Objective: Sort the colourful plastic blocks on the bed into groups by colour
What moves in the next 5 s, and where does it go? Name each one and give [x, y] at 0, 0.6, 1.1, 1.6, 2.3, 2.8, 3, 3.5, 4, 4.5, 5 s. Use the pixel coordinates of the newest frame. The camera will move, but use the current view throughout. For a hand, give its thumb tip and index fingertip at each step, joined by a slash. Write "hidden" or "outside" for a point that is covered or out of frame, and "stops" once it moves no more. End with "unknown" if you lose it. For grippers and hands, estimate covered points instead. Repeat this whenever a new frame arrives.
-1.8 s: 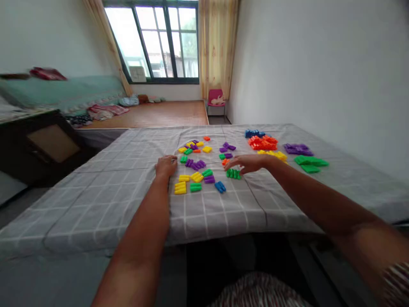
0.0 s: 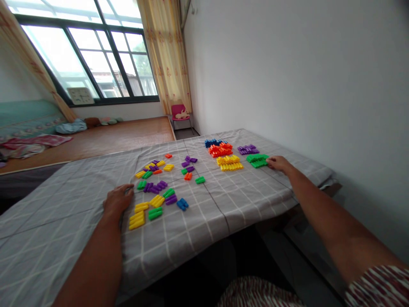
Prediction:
green plastic block: [200, 180] [200, 181] [267, 155] hidden hidden hidden hidden hidden hidden hidden hidden
green plastic block: [169, 193] [169, 193] [169, 193] [169, 193] [171, 194] [242, 155] [273, 152] [261, 161] hidden hidden hidden
left hand: [133, 189]/[133, 186] [133, 191]/[134, 187] [133, 189]/[134, 186] [133, 190]/[134, 187] [133, 192]/[136, 187] [134, 189]/[134, 186] [133, 190]/[133, 186] [133, 189]/[132, 186] [133, 191]/[135, 188] [132, 192]/[136, 186] [141, 191]/[145, 183]
right hand: [267, 162]/[267, 163] [205, 186]/[198, 182] [264, 159]/[267, 155] unknown

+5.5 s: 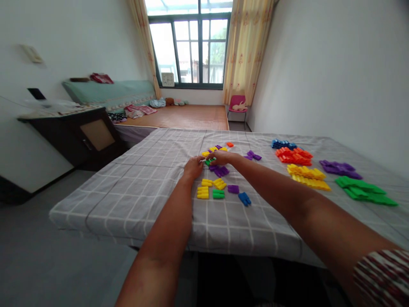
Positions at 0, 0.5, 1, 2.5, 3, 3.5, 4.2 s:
green plastic block: [216, 160] [217, 159] [224, 155] [384, 193] [384, 187] hidden hidden
green plastic block: [208, 163] [215, 162] [221, 158] [264, 179] [264, 179] [263, 178] [378, 191]

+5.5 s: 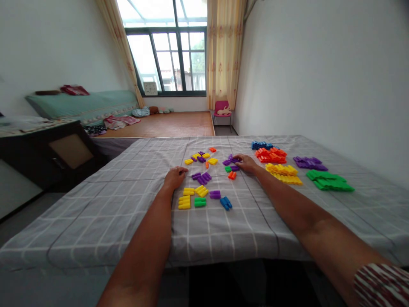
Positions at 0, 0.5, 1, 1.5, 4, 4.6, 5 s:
green plastic block: [228, 169] [228, 169] [223, 165] [200, 163] [169, 174] stops
purple plastic block: [235, 168] [234, 168] [229, 164] [220, 166] [304, 155] hidden hidden
purple plastic block: [231, 157] [231, 157] [231, 157] [231, 157] [231, 157] [231, 157] [240, 158]
purple plastic block: hidden hidden hidden [197, 177] [194, 170] stops
left hand: [183, 173]/[188, 171] [183, 173]/[187, 171] [187, 166]/[190, 163] [197, 166]/[198, 163] [198, 173]/[194, 169] stops
right hand: [237, 164]/[233, 159] [235, 167]/[232, 163] [227, 169]/[223, 165] [219, 170]/[216, 167] [303, 154]/[307, 155] [239, 157]/[232, 156] [242, 160]/[240, 158]

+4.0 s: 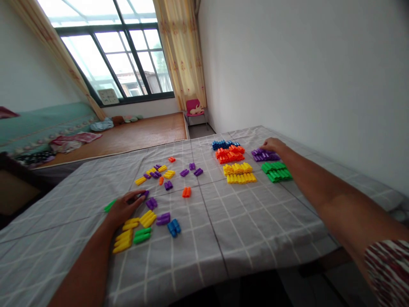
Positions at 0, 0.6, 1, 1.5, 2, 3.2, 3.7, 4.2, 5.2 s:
purple plastic block: [192, 166] [192, 166] [200, 166] [267, 143] hidden hidden hidden hidden hidden
purple plastic block: [199, 171] [199, 171] [199, 171] [199, 171] [199, 171] [275, 155] hidden hidden hidden
purple plastic block: [157, 167] [157, 167] [157, 167] [157, 167] [157, 167] [157, 167] [157, 167] [160, 169] [177, 173]
right hand: [260, 148]/[265, 148] [199, 165]/[192, 165] [203, 168]/[201, 165] [264, 142]/[269, 145] [247, 143]/[247, 143] [274, 153]/[276, 153] [211, 164]/[211, 164] [158, 171]/[153, 167] [172, 176]/[170, 174]

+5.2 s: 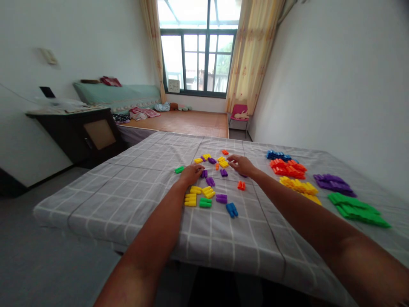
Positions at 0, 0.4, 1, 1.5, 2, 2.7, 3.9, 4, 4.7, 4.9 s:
purple plastic block: [232, 163] [237, 166] [245, 171] [245, 171] [245, 171] [245, 171] [252, 168] [280, 157] [348, 184] hidden
purple plastic block: [212, 160] [216, 161] [257, 182] [256, 182] [290, 158] [349, 188] hidden hidden hidden hidden
orange plastic block: [217, 166] [218, 169] [215, 177] stops
left hand: [204, 169]/[205, 170] [203, 170]/[205, 171] [202, 170]/[204, 169] [201, 167]/[200, 166] stops
right hand: [230, 163]/[227, 161] [213, 161]/[213, 159] [256, 188]/[255, 181] [255, 186]/[253, 181] [291, 162]/[290, 155] [352, 187]/[357, 191] [253, 171]/[252, 166] [279, 160]/[277, 156] [349, 181]/[353, 184] [363, 173]/[360, 175]

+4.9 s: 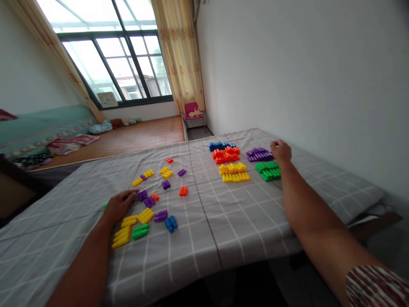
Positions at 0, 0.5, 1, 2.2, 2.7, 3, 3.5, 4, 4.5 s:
purple plastic block: [166, 184] [166, 184] [166, 184] [166, 184] [166, 184] [169, 184] [257, 144] [259, 150] hidden
right hand: [272, 143]/[272, 144] [208, 164]/[207, 162] [182, 177]/[180, 173] [251, 149]/[246, 142] [170, 189]/[165, 183] [168, 191]/[164, 186] [252, 148]/[251, 146] [257, 150]/[257, 147] [167, 196]/[162, 193]

